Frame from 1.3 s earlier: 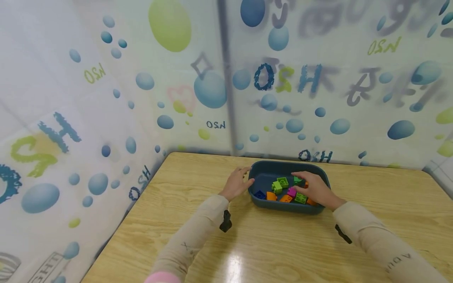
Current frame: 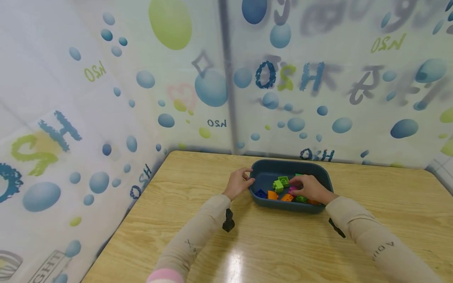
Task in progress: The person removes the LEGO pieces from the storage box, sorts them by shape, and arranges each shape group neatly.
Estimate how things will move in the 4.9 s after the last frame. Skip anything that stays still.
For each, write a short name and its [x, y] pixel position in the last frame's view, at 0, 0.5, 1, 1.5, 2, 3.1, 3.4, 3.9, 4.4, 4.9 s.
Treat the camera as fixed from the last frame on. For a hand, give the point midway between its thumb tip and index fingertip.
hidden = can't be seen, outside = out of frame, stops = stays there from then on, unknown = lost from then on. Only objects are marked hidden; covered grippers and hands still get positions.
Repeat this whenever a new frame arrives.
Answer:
magenta square LEGO brick: [292, 190] [293, 190] [294, 189] [295, 188] [294, 186] [261, 217] [258, 219] stops
right hand: [286, 188] [286, 189] [286, 190] [287, 188] [288, 185] [258, 217] [255, 219] stops

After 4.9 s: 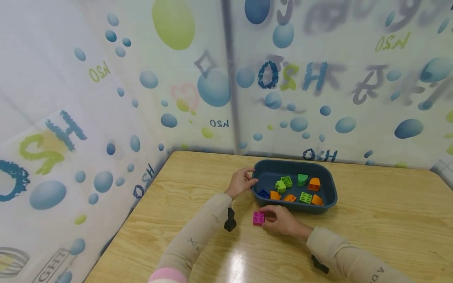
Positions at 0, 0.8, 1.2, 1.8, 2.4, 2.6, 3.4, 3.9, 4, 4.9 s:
right hand: [257, 219] [264, 215] [269, 193] [271, 179] [273, 183] [273, 185] [273, 188] stops

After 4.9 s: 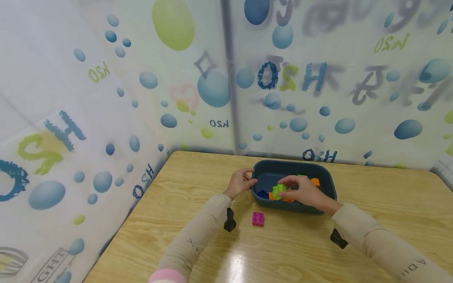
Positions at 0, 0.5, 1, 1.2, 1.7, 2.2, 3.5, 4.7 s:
lime green square LEGO brick: [279, 192] [275, 212] [275, 226] stops
right hand: [275, 189] [272, 211] [272, 223] [272, 223] [272, 225] [269, 225] [272, 222] [283, 178]

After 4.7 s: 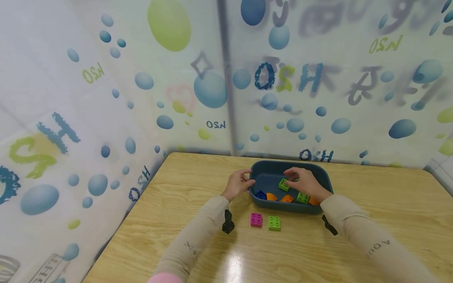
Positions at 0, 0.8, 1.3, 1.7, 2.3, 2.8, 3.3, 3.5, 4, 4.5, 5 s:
lime green square LEGO brick: [284, 185] [286, 184] [284, 186] [283, 186] [283, 187] [287, 185] [291, 189] [293, 191] [295, 209] [300, 223] [300, 228]
right hand: [281, 179] [279, 183] [278, 184] [277, 186] [278, 186] [282, 185] [285, 189] [288, 191] [290, 209] [294, 223] [294, 228]

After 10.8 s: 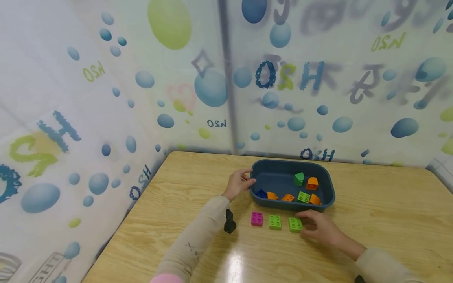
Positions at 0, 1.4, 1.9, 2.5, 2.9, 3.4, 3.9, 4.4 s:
lime green square LEGO brick: [304, 197] [304, 197] [301, 197] [297, 195] [298, 195] [297, 191] [299, 187] [302, 205]
right hand: [293, 225] [295, 190] [296, 197] [290, 195] [292, 196] [292, 192] [294, 188] [297, 206]

